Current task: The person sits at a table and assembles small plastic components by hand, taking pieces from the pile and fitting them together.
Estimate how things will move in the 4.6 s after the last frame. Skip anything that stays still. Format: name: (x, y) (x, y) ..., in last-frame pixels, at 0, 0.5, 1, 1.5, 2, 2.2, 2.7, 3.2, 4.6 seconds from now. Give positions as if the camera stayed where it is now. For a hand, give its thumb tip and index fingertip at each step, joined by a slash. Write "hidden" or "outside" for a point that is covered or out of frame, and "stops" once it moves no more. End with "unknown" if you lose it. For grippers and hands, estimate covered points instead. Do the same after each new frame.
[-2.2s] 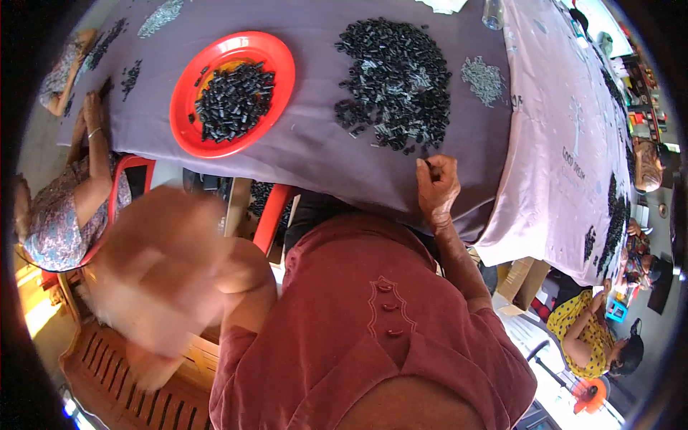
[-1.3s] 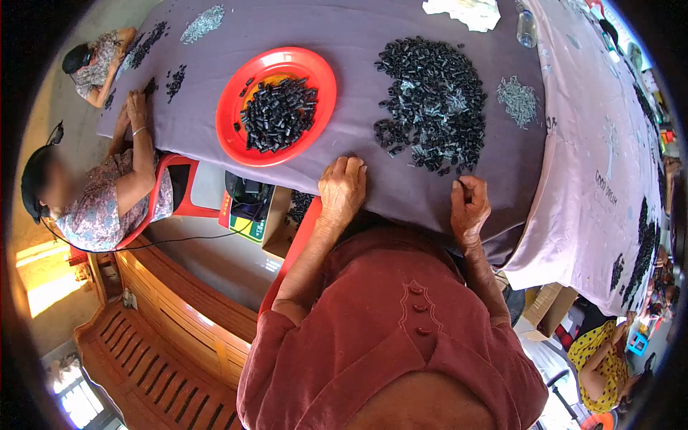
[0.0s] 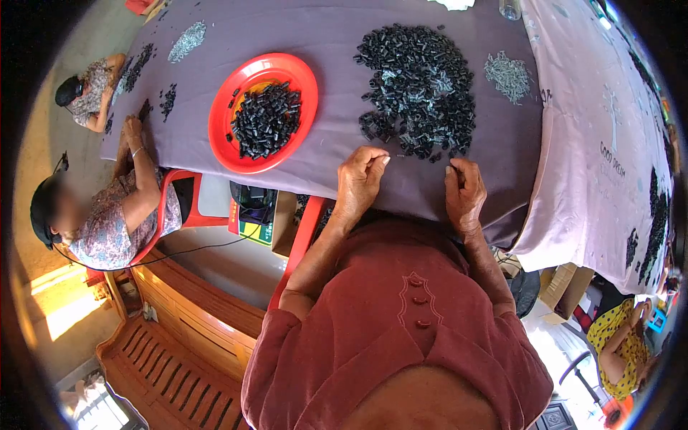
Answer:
small black plastic clip piece: hidden hidden (373, 126) (387, 167) (397, 168) (400, 169) (396, 168) (405, 180) (410, 192)
tiny metal spring: hidden hidden hidden hidden (417, 151) (407, 160) (400, 169) (405, 177) hidden
left hand: (393, 170)/(390, 165) (389, 153)/(384, 149) (381, 141)/(378, 135) (388, 174)/(393, 173) (399, 178)/(403, 175) (403, 182)/(406, 178) (399, 175)/(399, 176) (407, 191)/(412, 195) (413, 205)/(414, 202)
right hand: (461, 177)/(463, 171) (453, 176)/(456, 171) (449, 177)/(449, 164) (422, 163)/(416, 153) (427, 166)/(428, 157) (423, 172)/(419, 163) (414, 183)/(415, 178) (415, 184)/(420, 182) (459, 168)/(457, 158)

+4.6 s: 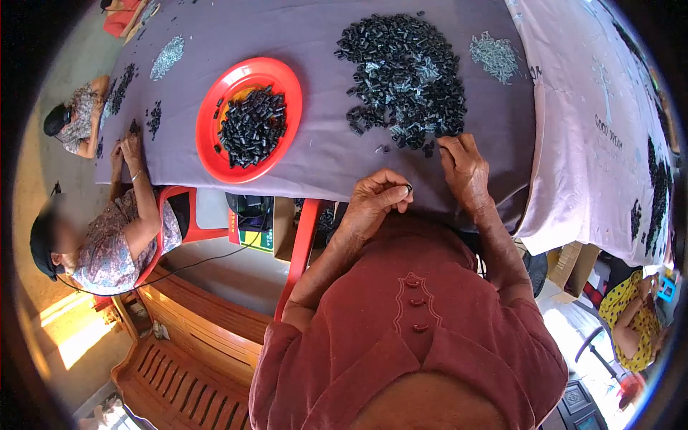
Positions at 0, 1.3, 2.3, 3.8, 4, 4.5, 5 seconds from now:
small black plastic clip piece: (409, 188) (416, 177) (415, 171) (407, 157) stops
small black plastic clip piece: hidden (435, 146) (419, 169) (410, 156) stops
left hand: (412, 201)/(414, 198) (421, 189)/(422, 186) (422, 188)/(421, 188) (417, 165)/(414, 167) stops
right hand: (455, 159)/(453, 149) (452, 148)/(449, 144) (437, 179)/(429, 173) (423, 183)/(422, 161) (419, 177)/(421, 160) (424, 177)/(421, 160) (419, 173)/(419, 156)

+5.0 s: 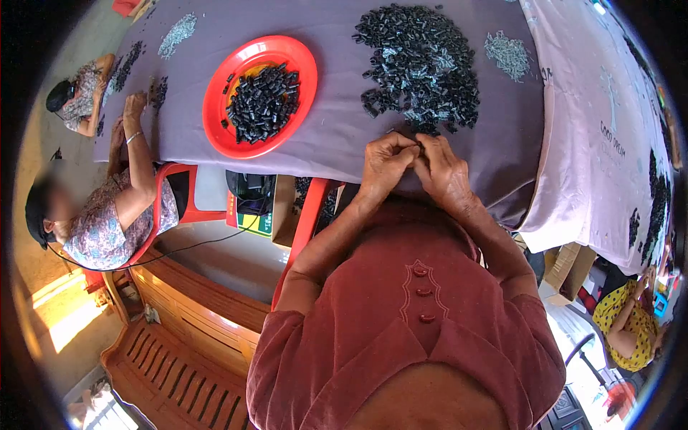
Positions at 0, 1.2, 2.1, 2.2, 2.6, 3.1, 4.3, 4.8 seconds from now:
tiny metal spring: hidden (395, 133) (395, 133) (395, 133) (395, 133) (395, 133) (395, 133) (414, 131)
left hand: (423, 155)/(425, 155) (281, 121)/(275, 120) (403, 148)/(401, 144) (405, 148)/(401, 142) (394, 140)/(392, 137) (370, 121)/(373, 113) (379, 140)/(379, 134) (387, 140)/(387, 133)
right hand: (428, 162)/(430, 145) (454, 152)/(457, 142) (453, 148)/(451, 141) (455, 146)/(453, 140) (454, 147)/(453, 141) (449, 148)/(450, 143) (429, 148)/(425, 139) (428, 138)/(428, 134)

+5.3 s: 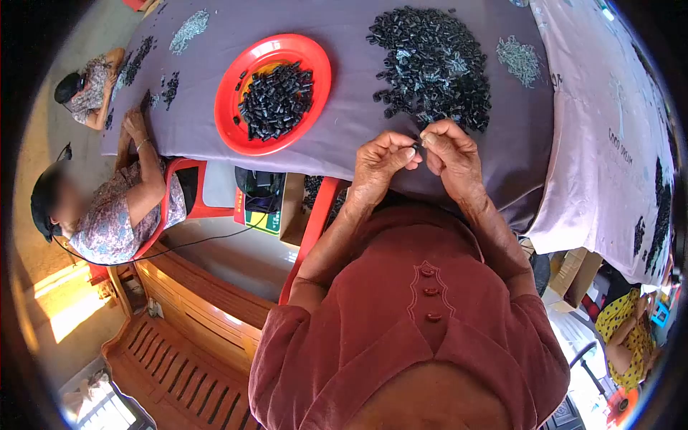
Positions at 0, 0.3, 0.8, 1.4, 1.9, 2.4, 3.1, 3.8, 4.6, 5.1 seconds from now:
small black plastic clip piece: (415, 147) (417, 152) (415, 152) (424, 173) (425, 188) (403, 159) (414, 158) (414, 162) (417, 155) (417, 154)
tiny metal spring: (420, 140) (418, 144) (418, 147) (425, 169) hidden hidden hidden hidden hidden hidden
small black plastic clip piece: hidden hidden hidden (414, 139) (414, 139) (418, 142) (419, 154) (418, 159) (420, 152) (420, 153)
left hand: (420, 157)/(420, 150) (422, 161)/(421, 154) (424, 164)/(421, 157) (432, 186)/(430, 181) (430, 198)/(433, 196) (410, 171)/(407, 166) (421, 170)/(419, 164) (422, 174)/(420, 170) (425, 165)/(424, 165) (424, 163)/(423, 162)
right hand: (441, 142)/(436, 143) (435, 146)/(432, 147) (434, 155)/(433, 153) (438, 176)/(438, 176) (445, 199)/(440, 191) (430, 157)/(431, 147) (436, 158)/(431, 156) (436, 169)/(436, 166) (431, 178)/(432, 159) (434, 168)/(431, 154)

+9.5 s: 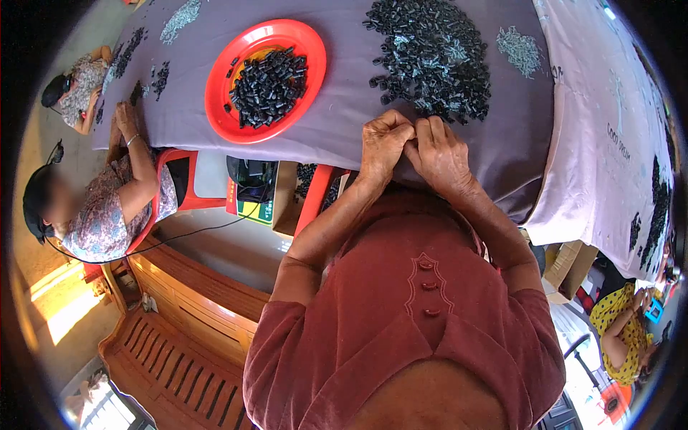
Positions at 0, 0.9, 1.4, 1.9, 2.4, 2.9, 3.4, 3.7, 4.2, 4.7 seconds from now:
small black plastic clip piece: (414, 127) (414, 132) (417, 133) (419, 130) (421, 141) (380, 133) (383, 139) (387, 138) stops
left hand: (418, 137)/(421, 140) (422, 145)/(423, 143) (422, 145)/(425, 139) (424, 143)/(428, 139) (425, 151)/(426, 146) (380, 139)/(386, 140) (383, 145)/(390, 146) (388, 145)/(395, 143) (393, 148)/(398, 143) (394, 144)/(399, 142)
right hand: (422, 146)/(430, 139) (418, 147)/(434, 147) (418, 146)/(435, 145) (416, 148)/(436, 147) (427, 151)/(438, 144) (473, 145)/(474, 139) (455, 133)/(464, 128) (454, 132)/(461, 130) (451, 127)/(459, 123) (462, 129)/(465, 127)

